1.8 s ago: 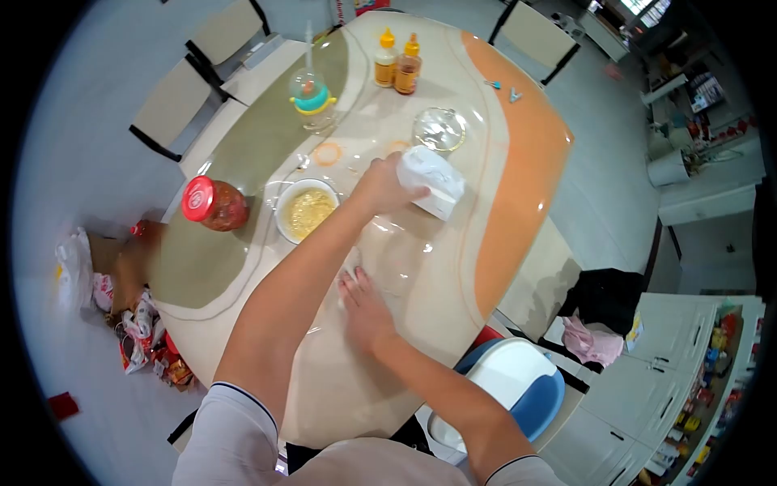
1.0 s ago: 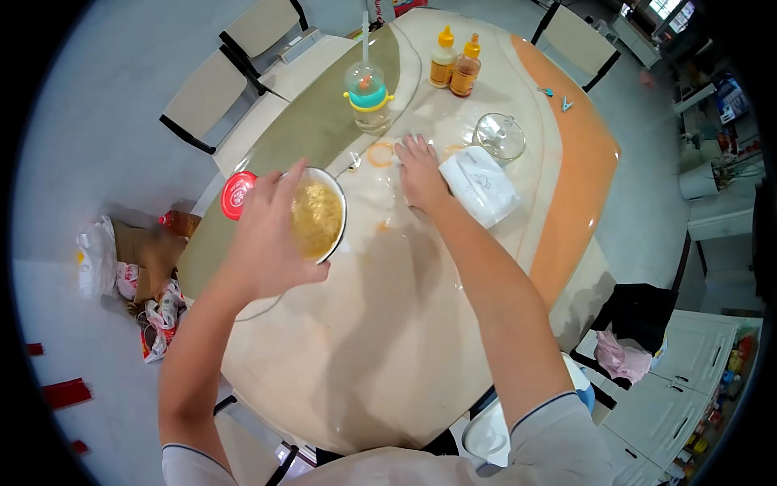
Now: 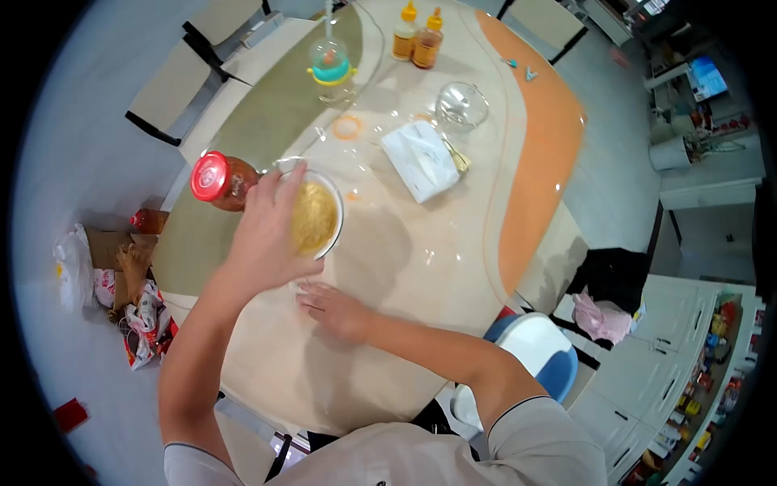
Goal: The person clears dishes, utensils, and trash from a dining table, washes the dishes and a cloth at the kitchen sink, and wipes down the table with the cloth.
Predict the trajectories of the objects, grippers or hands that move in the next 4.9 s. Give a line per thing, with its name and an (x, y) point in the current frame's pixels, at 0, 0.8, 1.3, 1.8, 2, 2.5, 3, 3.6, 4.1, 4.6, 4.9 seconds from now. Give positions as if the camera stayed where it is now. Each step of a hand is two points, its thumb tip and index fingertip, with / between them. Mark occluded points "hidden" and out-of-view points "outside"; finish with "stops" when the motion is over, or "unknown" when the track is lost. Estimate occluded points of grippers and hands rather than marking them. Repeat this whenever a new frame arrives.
white bowl of yellow food: (308, 216) (370, 211) stops
off-white wiping cloth: (301, 289) (355, 348) (352, 370) (377, 415) (360, 406) (353, 412) (262, 380) (377, 331) (306, 351) (233, 257) (197, 273)
cream chair with black frame: (249, 443) (249, 443) (249, 443) (249, 443) (246, 432) (249, 414) (244, 432) (241, 437) (222, 448) (216, 439) (212, 434)
left hand: (311, 254)/(300, 162) (358, 270)/(318, 203) (262, 416)/(244, 393) (217, 432)/(200, 431) (220, 464)/(208, 471) (264, 439)/(255, 432) (252, 461)/(247, 450) (273, 464)/(267, 460) (222, 433)/(217, 428) (132, 276)/(128, 268) (194, 214)/(180, 158)
right hand: (316, 310)/(303, 299) (372, 362)/(357, 348) (340, 383)/(344, 364) (366, 426)/(372, 410) (347, 417)/(353, 403) (349, 419)/(350, 408) (256, 385)/(256, 374) (375, 338)/(376, 323) (322, 334)/(310, 325) (237, 275)/(235, 253) (206, 298)/(201, 270)

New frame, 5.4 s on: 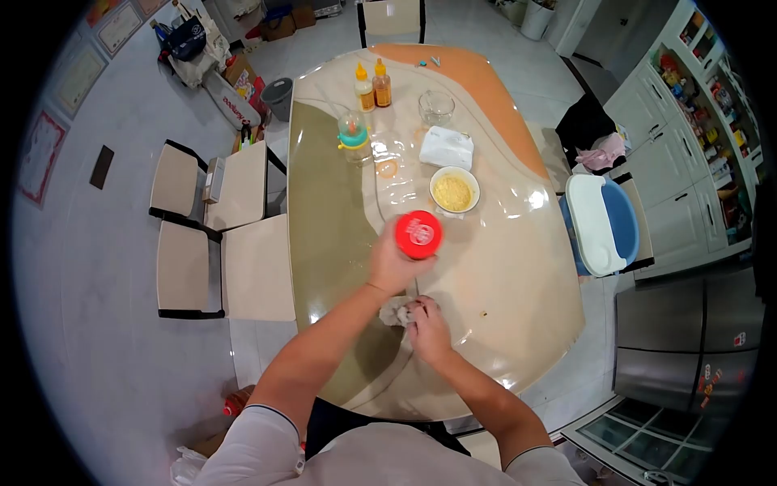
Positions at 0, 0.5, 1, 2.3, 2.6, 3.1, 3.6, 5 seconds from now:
off-white wiping cloth: (399, 311) (379, 315) (360, 318) (335, 147) (343, 154) (342, 144) (351, 117) (364, 61)
glass jar with red lid: (416, 237) (478, 268) (471, 264) stops
pale squeeze bottle with yellow cap: (364, 90) (364, 90) (364, 90) (364, 91) (408, 122) stops
amber squeeze bottle with yellow cap: (381, 85) (381, 85) (381, 85) (381, 85) (381, 85) (393, 89) (418, 116) (418, 116)
left hand: (434, 256)/(408, 220) (471, 284)/(460, 237) (335, 173)/(316, 151) (367, 104)/(364, 89) (399, 133)/(408, 114) (394, 91)/(396, 81) (383, 91)/(387, 80) (298, 91)/(294, 88)
right hand: (410, 323)/(408, 306) (361, 325)/(366, 310) (361, 332)/(365, 315) (339, 155)/(347, 144) (345, 161)/(354, 151) (345, 154)/(354, 142) (354, 127)/(361, 114) (366, 62)/(366, 56)

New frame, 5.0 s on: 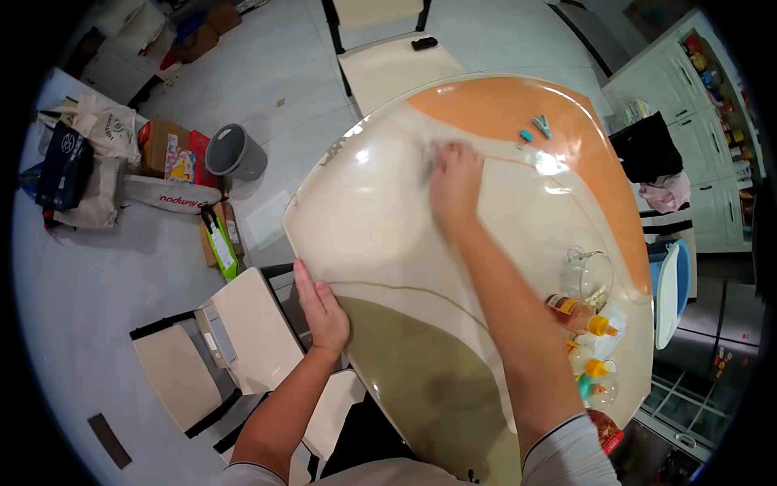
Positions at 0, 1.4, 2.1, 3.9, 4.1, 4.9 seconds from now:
off-white wiping cloth: (435, 162) (483, 429) (453, 466) (572, 459) (592, 449) (590, 455)
left hand: (320, 282)/(300, 261) (377, 389)/(357, 367) (417, 458)/(405, 437) (446, 474)/(428, 465) (443, 468)/(422, 460) outside
right hand: (440, 163)/(436, 146) (496, 431)/(486, 431) (452, 473)/(443, 471) (580, 457)/(582, 455) (597, 450)/(601, 445) outside

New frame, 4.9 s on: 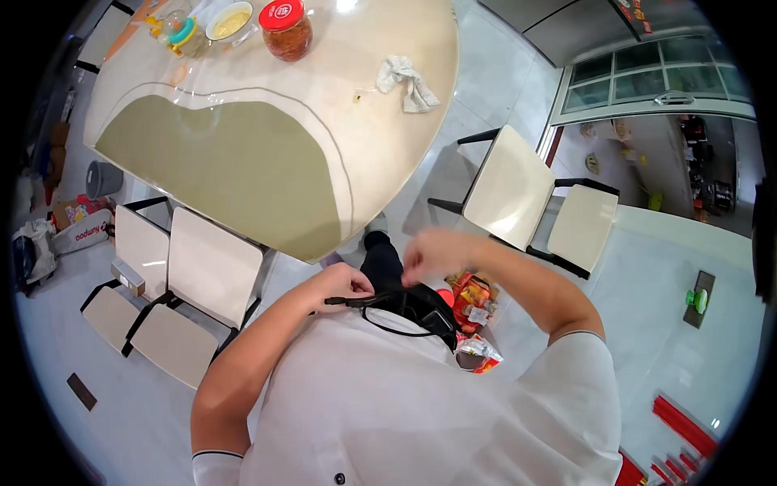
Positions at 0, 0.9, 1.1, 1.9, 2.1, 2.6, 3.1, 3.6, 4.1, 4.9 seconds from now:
off-white wiping cloth: (407, 84) (407, 84) (407, 84) (323, 125) (391, 130) (311, 131) (288, 161) (331, 163) (273, 128) (285, 220)
left hand: (371, 301)/(370, 295) (416, 276)/(408, 268) (421, 272)/(414, 265) (261, 260)/(266, 264) (257, 273)/(262, 277) (257, 292)/(262, 294) (260, 296)/(264, 297) (266, 276)/(272, 276) (268, 295)/(274, 297) (265, 302)/(270, 303)
right hand: (408, 271)/(415, 264) (459, 283)/(464, 273) (462, 273)/(464, 264) (341, 126)/(328, 109) (390, 140)/(391, 120) (309, 131)/(315, 112) (279, 170)/(274, 151) (324, 152)/(328, 150) (259, 139)/(269, 124) (272, 235)/(281, 222)

